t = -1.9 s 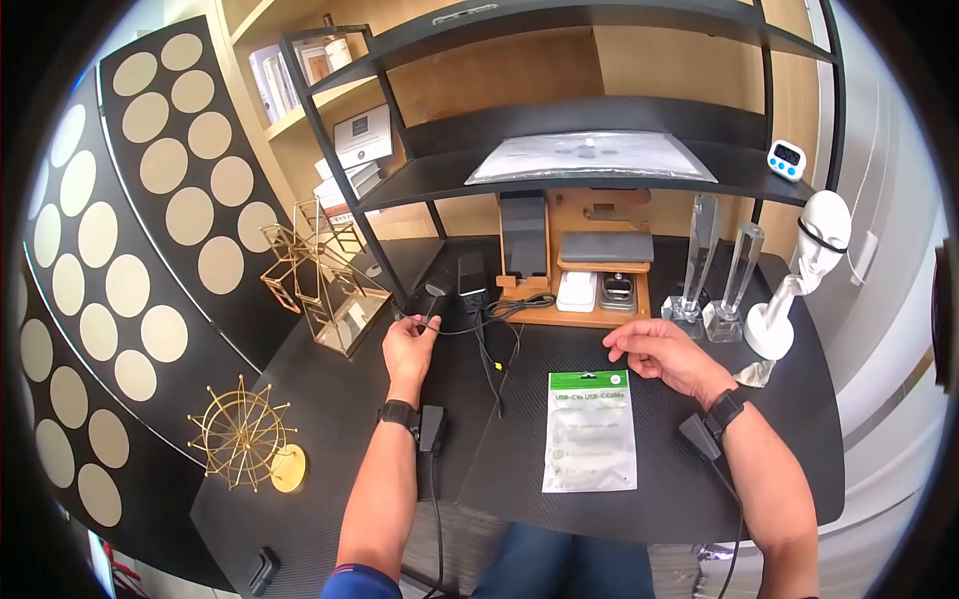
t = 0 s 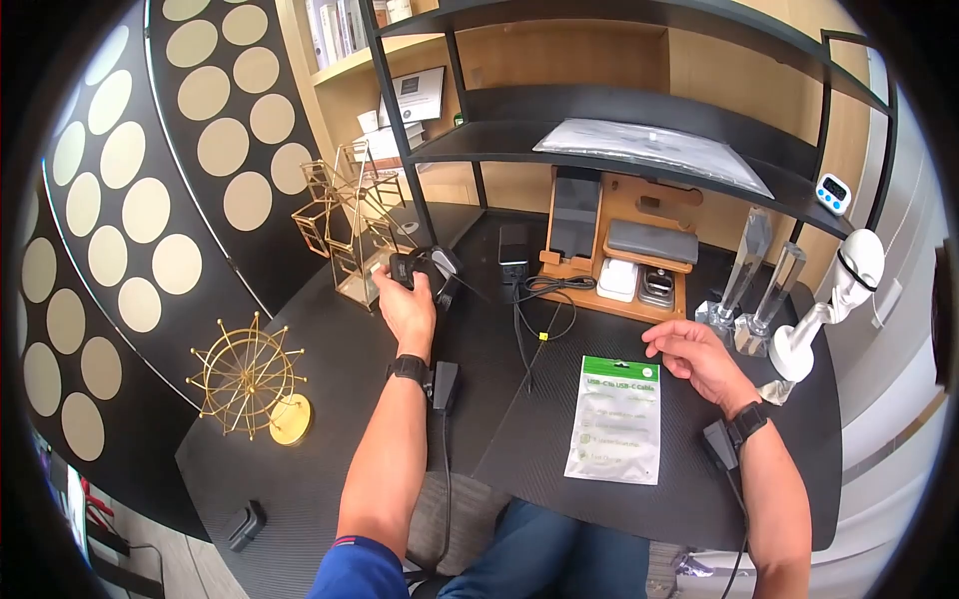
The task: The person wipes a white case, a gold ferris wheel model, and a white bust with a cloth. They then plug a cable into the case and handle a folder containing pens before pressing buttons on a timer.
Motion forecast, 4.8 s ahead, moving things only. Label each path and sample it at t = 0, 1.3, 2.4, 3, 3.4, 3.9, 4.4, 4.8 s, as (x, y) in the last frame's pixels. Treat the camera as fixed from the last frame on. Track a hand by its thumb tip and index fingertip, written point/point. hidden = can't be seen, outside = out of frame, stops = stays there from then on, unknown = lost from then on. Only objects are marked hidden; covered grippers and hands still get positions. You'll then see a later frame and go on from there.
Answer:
small black plug adapter: (402, 270) (423, 274) (427, 283) (413, 271) (420, 274) (423, 274) (427, 282) (430, 287)
left hand: (419, 273)/(387, 269) (442, 281)/(408, 273) (440, 287)/(414, 282) (427, 274)/(393, 269) (434, 272)/(400, 270) (437, 276)/(404, 272) (439, 285)/(407, 280) (440, 283)/(414, 277)

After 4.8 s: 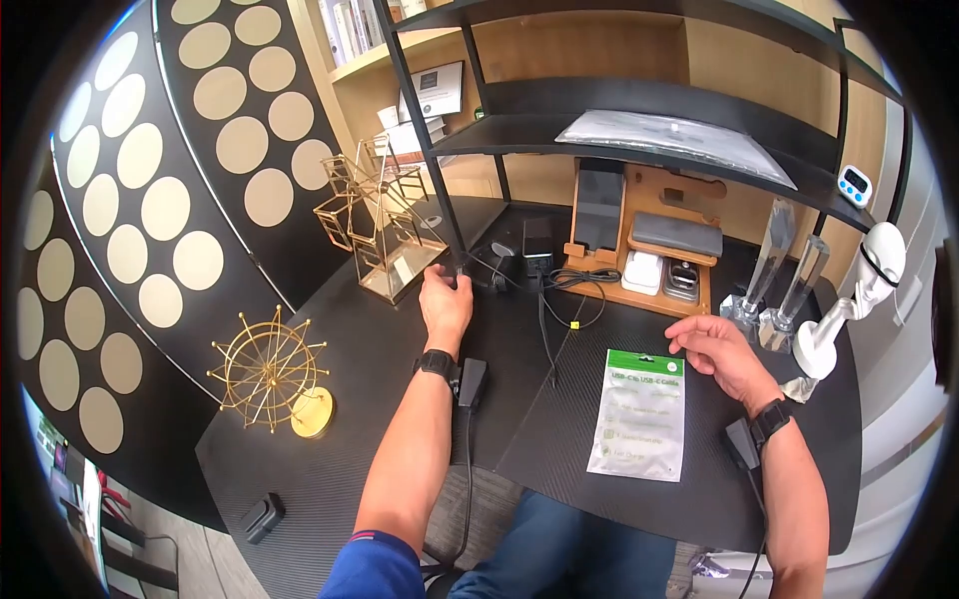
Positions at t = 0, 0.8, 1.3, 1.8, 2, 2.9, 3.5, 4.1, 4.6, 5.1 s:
small black plug adapter: (454, 280) (476, 283) stops
left hand: (463, 276)/(438, 270) (373, 221)/(339, 192) (440, 292)/(420, 270) (373, 216)/(348, 168) (375, 221)/(350, 175) (371, 210)/(346, 171) (411, 272)/(388, 244) (376, 247)/(348, 201) (404, 281)/(383, 262) (404, 300)/(401, 295)

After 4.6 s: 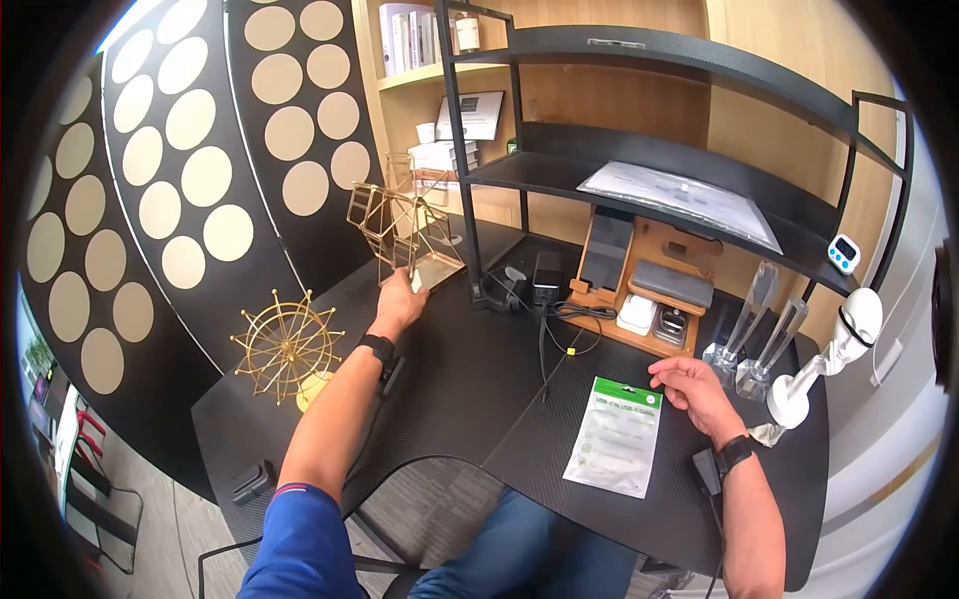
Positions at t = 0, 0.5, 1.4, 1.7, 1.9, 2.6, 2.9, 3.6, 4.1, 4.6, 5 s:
large gold ferris wheel with mirrored base: (405, 231) (399, 241) (412, 293) (417, 309) (414, 314) (411, 310) (427, 309) (463, 295) (476, 297) (469, 293) (465, 299)
left hand: (423, 289)/(406, 269) (421, 306)/(419, 301) (437, 397)/(436, 378) (425, 416)/(422, 410) (423, 423)/(412, 416) (416, 421)/(370, 355) (415, 405)/(387, 342) (429, 376)/(417, 302) (408, 273)/(369, 198) (421, 357)/(411, 290) (434, 389)/(432, 358)

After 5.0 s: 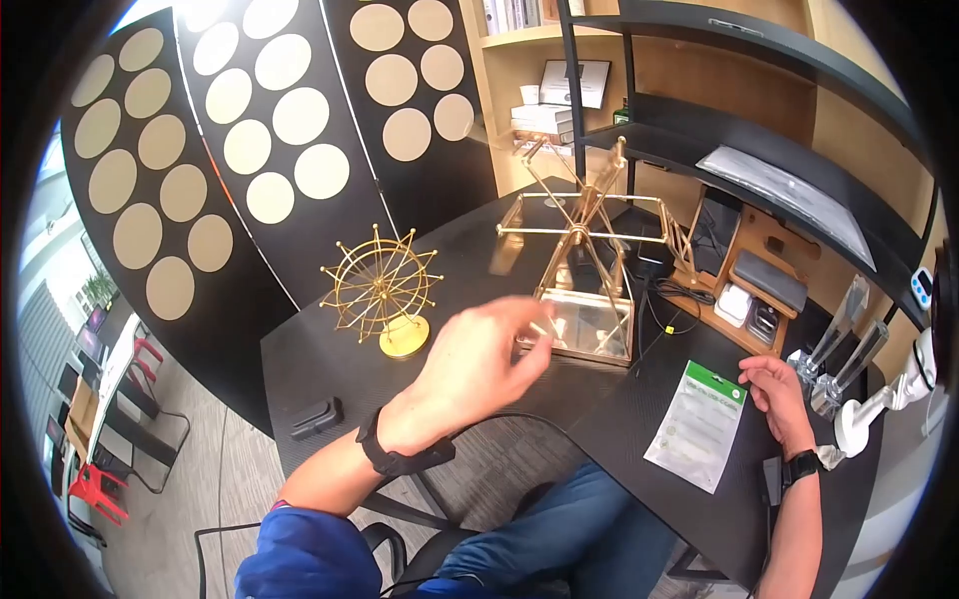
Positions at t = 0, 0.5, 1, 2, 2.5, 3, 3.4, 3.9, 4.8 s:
left hand: (545, 343)/(546, 311) (542, 243)/(520, 162) (538, 278)/(513, 203) (548, 282)/(501, 200) (527, 248)/(525, 175) (547, 366)/(540, 294) (518, 290)/(531, 254) (516, 248)/(515, 171) (535, 301)/(552, 252)

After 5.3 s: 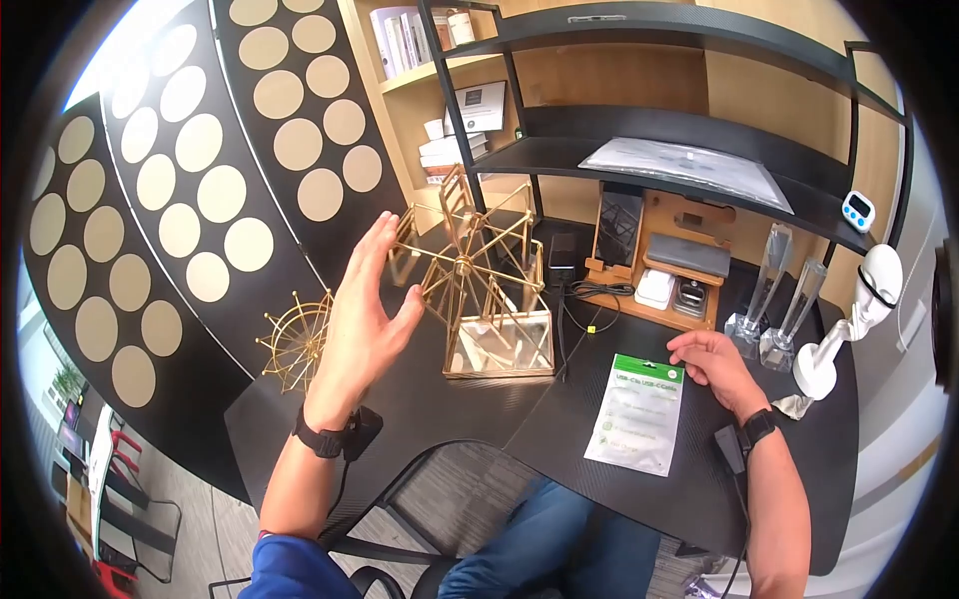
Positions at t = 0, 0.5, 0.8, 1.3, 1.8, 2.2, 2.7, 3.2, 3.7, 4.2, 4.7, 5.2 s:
large gold ferris wheel with mirrored base: (479, 277) (483, 278) (478, 279) (478, 279) (477, 279) (477, 279) (470, 293) (453, 298) (424, 274) (408, 257) (406, 239) (420, 217)
left hand: (407, 290)/(394, 221) (449, 358)/(432, 297) (455, 378)/(436, 322) (460, 374)/(434, 331) (482, 372)/(446, 304) (475, 359)/(456, 289) (469, 391)/(441, 303) (468, 389)/(411, 321) (458, 349)/(389, 315) (444, 327)/(372, 303) (446, 298)/(373, 287) (450, 273)/(392, 259)

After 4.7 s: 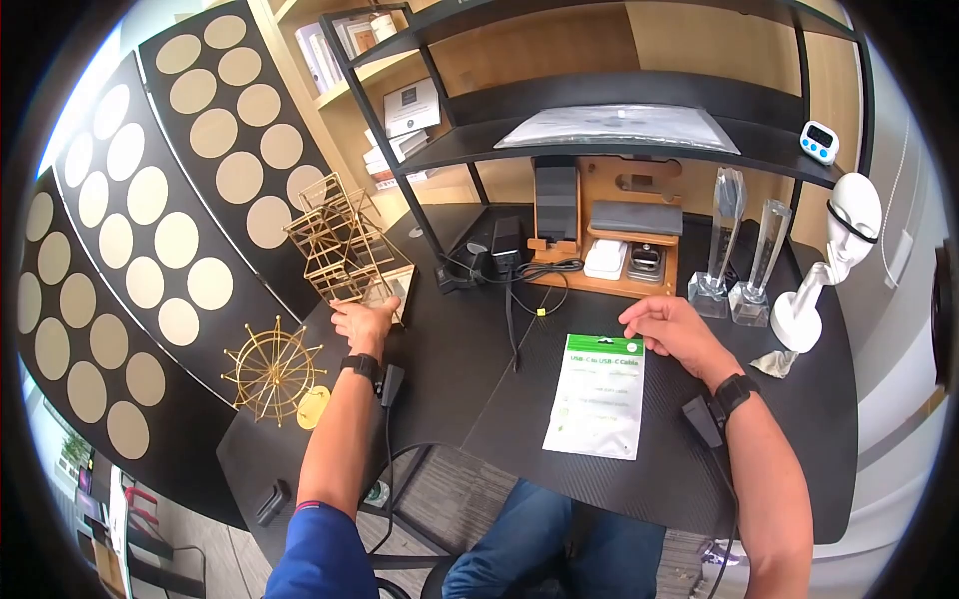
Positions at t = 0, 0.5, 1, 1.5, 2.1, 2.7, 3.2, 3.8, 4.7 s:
large gold ferris wheel with mirrored base: (349, 252) (363, 227) (373, 222) (369, 230) (364, 234) stops
small gold ferris wheel with round base: (274, 373) (274, 373) (274, 373) (274, 373) (274, 373) (274, 373) (274, 373) (295, 369) (445, 350)
left hand: (398, 303)/(327, 304) (400, 277)/(344, 273) (398, 270)/(363, 253) (395, 280)/(361, 266) (391, 295)/(349, 282) (388, 330)/(367, 311) (247, 359)/(215, 323) (276, 362)/(265, 338) (437, 325)/(418, 291)

